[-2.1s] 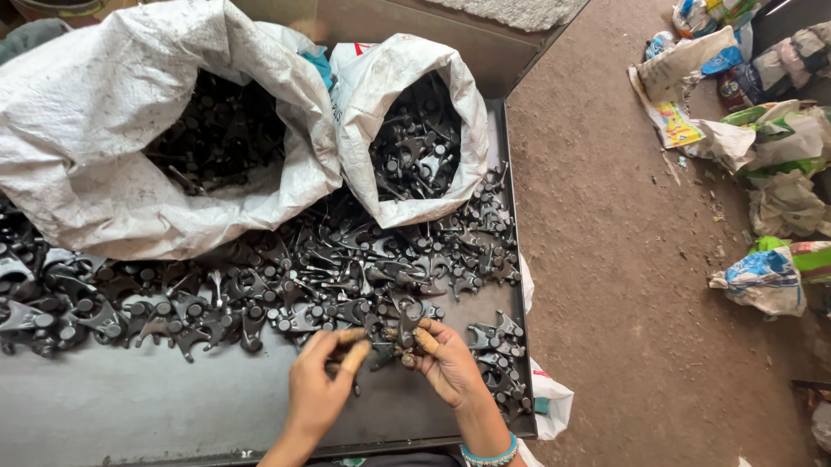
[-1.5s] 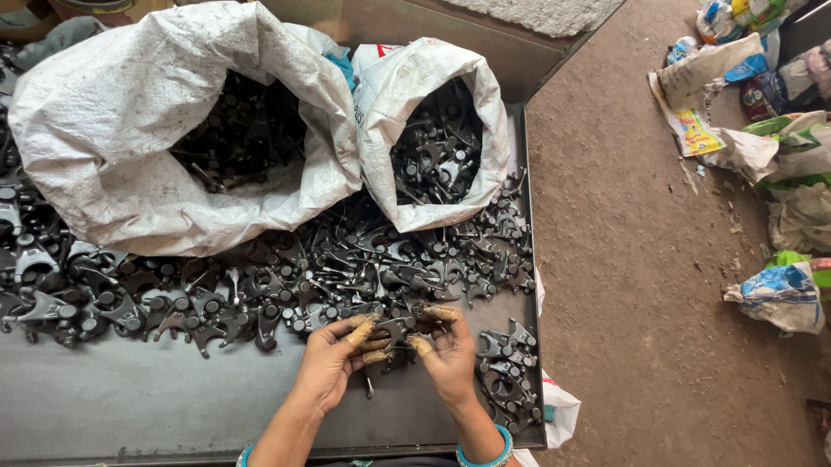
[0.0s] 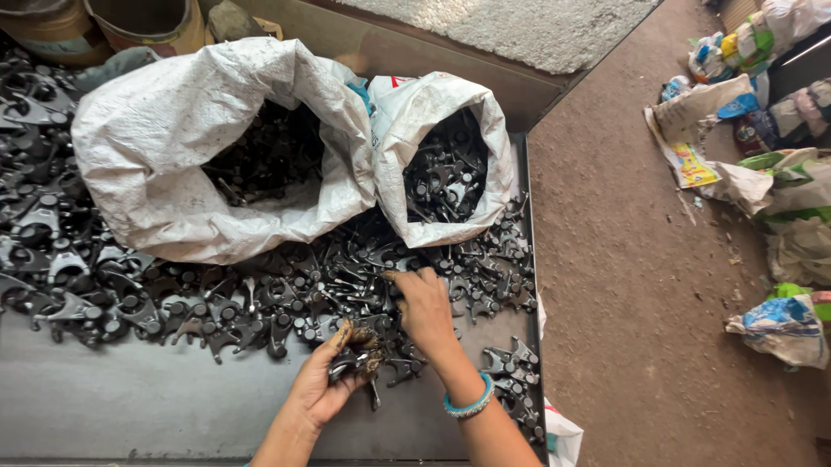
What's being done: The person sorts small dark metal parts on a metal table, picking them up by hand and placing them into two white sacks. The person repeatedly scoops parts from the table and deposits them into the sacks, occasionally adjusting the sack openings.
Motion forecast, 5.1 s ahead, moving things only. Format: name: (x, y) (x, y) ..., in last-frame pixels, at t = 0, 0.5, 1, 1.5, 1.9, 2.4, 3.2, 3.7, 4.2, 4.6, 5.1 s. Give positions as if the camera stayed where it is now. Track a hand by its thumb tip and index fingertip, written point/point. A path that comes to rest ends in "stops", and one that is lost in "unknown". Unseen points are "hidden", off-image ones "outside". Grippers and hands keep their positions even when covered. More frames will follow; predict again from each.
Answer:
handful of dark metal forks: (353, 362) (355, 369) (328, 365) (364, 393) (360, 393) (353, 388) (331, 388) (336, 382) (361, 375) (347, 364) (341, 373)
dark metal fork: hidden hidden hidden hidden (414, 367) (409, 353) (528, 375) hidden hidden hidden hidden
left hand: (341, 328)/(358, 332) (350, 336)/(367, 330) (311, 333)/(332, 325) (365, 355)/(378, 354) (362, 357)/(375, 359) (352, 349)/(364, 355) (325, 350)/(338, 354) (326, 342)/(345, 349) (350, 335)/(372, 331) (331, 333)/(346, 325) (323, 346)/(333, 334)
right hand: (400, 302)/(389, 274) (426, 328)/(422, 307) (378, 347)/(390, 314) (412, 355)/(408, 326) (417, 338)/(405, 344) (418, 346)/(413, 354) (511, 377)/(525, 362) (420, 387)/(428, 372) (414, 358)/(416, 338) (413, 382)/(425, 359) (407, 388)/(430, 362)

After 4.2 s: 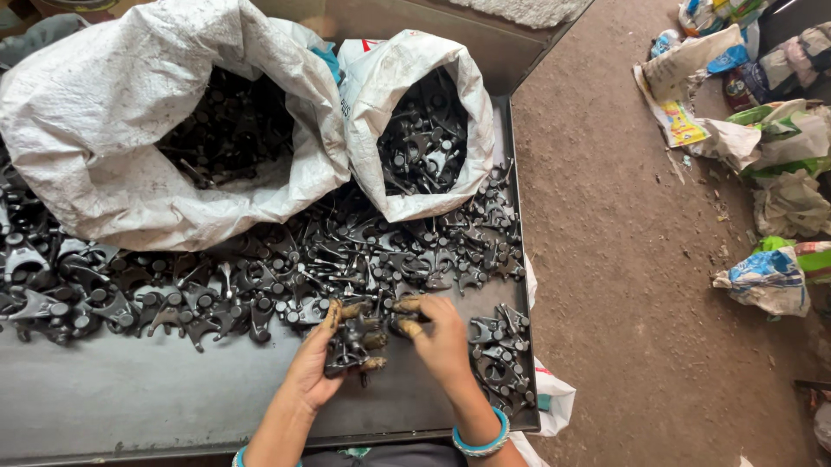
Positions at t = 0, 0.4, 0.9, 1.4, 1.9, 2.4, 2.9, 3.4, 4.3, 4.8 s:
handful of dark metal forks: (348, 350) (334, 340) (328, 349) (340, 351) (340, 348) (330, 353) (349, 360) (252, 145) hidden hidden
left hand: (333, 311)/(357, 306) (315, 310)/(330, 301) (308, 324)/(318, 311) (326, 328)/(344, 315) (321, 324)/(333, 308) (313, 324)/(333, 314) (338, 337)/(353, 324) (197, 130)/(240, 125) (314, 333)/(330, 329) (349, 363)/(346, 338)
right hand: (401, 330)/(402, 310) (401, 354)/(412, 330) (396, 359)/(417, 333) (442, 328)/(436, 315) (390, 334)/(386, 315) (408, 340)/(409, 317) (387, 320)/(385, 300) (373, 334)/(380, 319) (363, 316)/(366, 297) (414, 342)/(424, 322)

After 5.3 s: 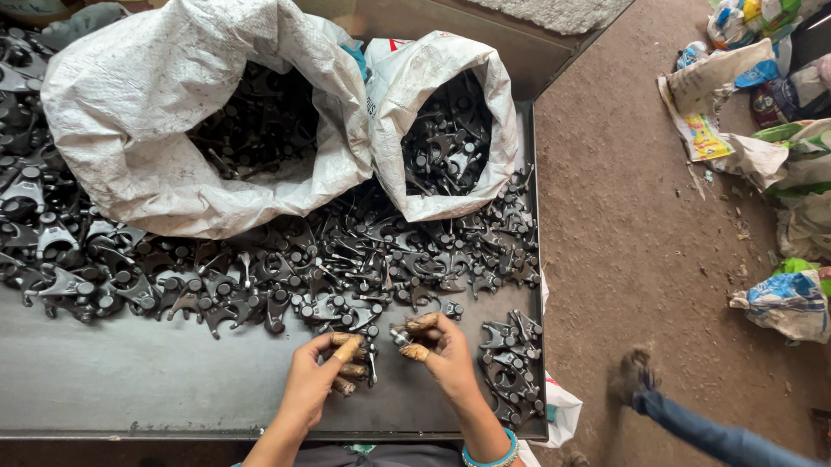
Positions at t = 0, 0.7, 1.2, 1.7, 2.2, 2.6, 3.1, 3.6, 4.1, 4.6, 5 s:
handful of dark metal forks: (340, 362) (331, 360) (351, 355) (332, 349) (344, 353) (340, 351) (262, 167) hidden hidden hidden hidden
handful of dark metal forks: hidden hidden hidden hidden hidden hidden hidden hidden (340, 351) (283, 344) (308, 341)
left hand: (353, 344)/(358, 341) (319, 330)/(336, 328) (333, 318)/(357, 323) (310, 317)/(335, 319) (340, 328)/(353, 317) (322, 317)/(340, 314) (202, 110)/(236, 110) (296, 194)/(293, 176) (314, 314)/(342, 322) (298, 329)/(297, 314) (330, 330)/(314, 308)
right hand: (403, 351)/(411, 328) (406, 343)/(414, 325) (393, 320)/(385, 297) (396, 350)/(406, 313) (417, 311)/(403, 307) (375, 327)/(377, 311) (333, 296)/(345, 263) unknown

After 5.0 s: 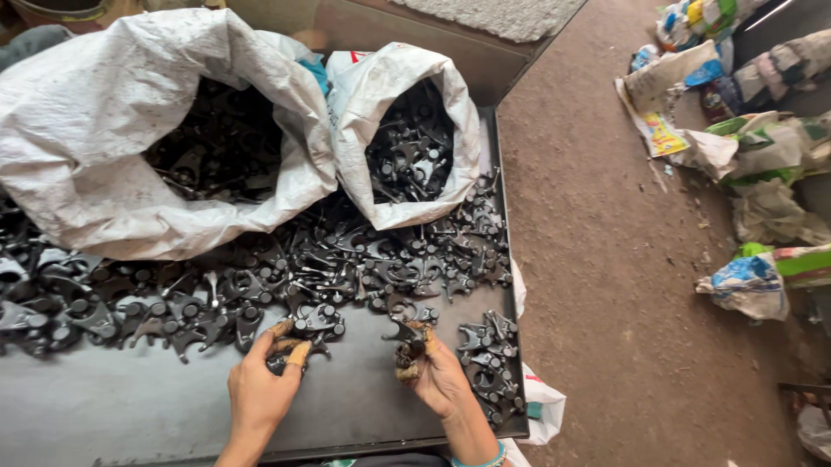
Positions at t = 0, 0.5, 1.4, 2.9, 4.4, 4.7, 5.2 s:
handful of dark metal forks: (282, 359) (321, 371) (302, 378) (326, 359) (209, 125) hidden hidden
left hand: (304, 347)/(286, 325) (298, 349)/(321, 344) (321, 366)/(312, 342) (290, 340)/(322, 331) (163, 177)/(200, 152) (311, 299)/(332, 295) (305, 327)/(323, 323)
right hand: (424, 326)/(407, 323) (366, 340)/(362, 325) (415, 331)/(404, 332) (370, 343)/(368, 327) (346, 337)/(358, 312) (372, 331)/(371, 307) (363, 338)/(362, 316)

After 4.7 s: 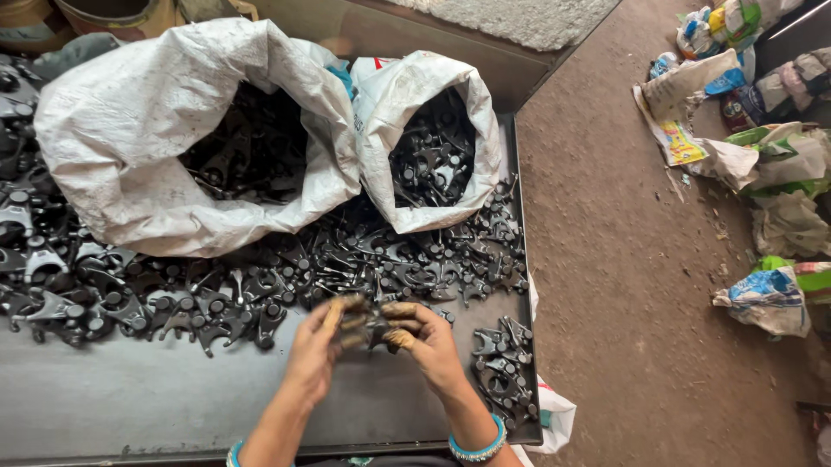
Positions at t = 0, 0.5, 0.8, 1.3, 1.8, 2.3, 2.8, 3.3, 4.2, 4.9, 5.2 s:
handful of dark metal forks: hidden (340, 353) (326, 355) (322, 337) (335, 368) (340, 372) (300, 364) (316, 367) (325, 358) (354, 370) (361, 370)
dark metal fork: hidden hidden hidden hidden hidden hidden hidden (400, 336) (508, 337) hidden hidden
left hand: (333, 300)/(352, 297) (325, 327)/(342, 323) (330, 320)/(332, 307) (341, 322)/(331, 307) (317, 335)/(346, 335) (321, 339)/(345, 335) (276, 318)/(317, 326) (297, 328)/(334, 331) (307, 320)/(346, 325) (344, 332)/(380, 332) (349, 336)/(380, 337)
right hand: (391, 334)/(390, 310) (382, 340)/(381, 318) (370, 313)/(364, 281) (419, 327)/(419, 307) (384, 352)/(382, 324) (417, 331)/(412, 322) (355, 358)/(362, 335) (417, 336)/(411, 316) (499, 353)/(501, 330) (450, 326)/(438, 322) (405, 329)/(412, 304)

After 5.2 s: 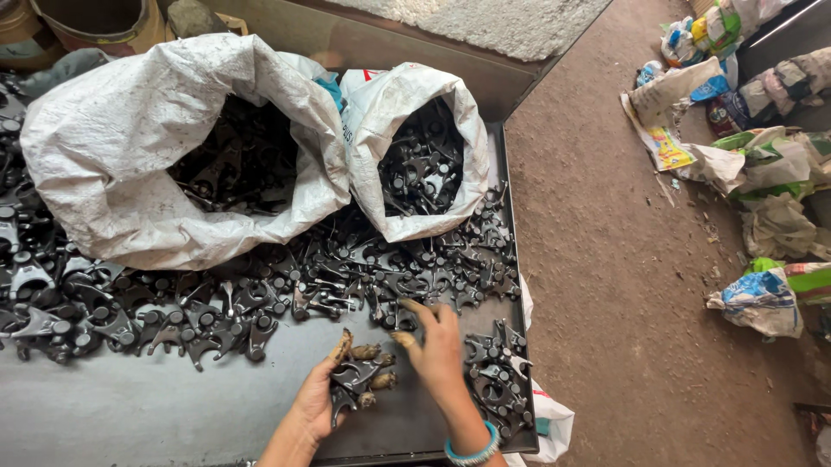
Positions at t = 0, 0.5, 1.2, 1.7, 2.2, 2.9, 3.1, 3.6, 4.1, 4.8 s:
handful of dark metal forks: (355, 381) (330, 369) (356, 376) (260, 207) hidden hidden hidden hidden hidden hidden
handful of dark metal forks: hidden hidden hidden hidden hidden (292, 300) (313, 312) (334, 344) (318, 356) (349, 335)
left hand: (342, 346)/(373, 346) (316, 330)/(348, 328) (345, 341)/(370, 338) (252, 214)/(261, 195) (360, 352)/(365, 350) (320, 301)/(289, 276) (341, 315)/(316, 298) (305, 312)/(330, 322) (331, 348)/(330, 333) (338, 303)/(349, 300)
right hand: (397, 338)/(405, 313) (413, 369)/(424, 347) (406, 352)/(406, 335) (399, 371)/(400, 341) (400, 342)/(392, 331) (375, 320)/(393, 290) (409, 318)/(407, 303) (376, 320)/(369, 306) (403, 340)/(413, 315) (380, 316)/(382, 289)

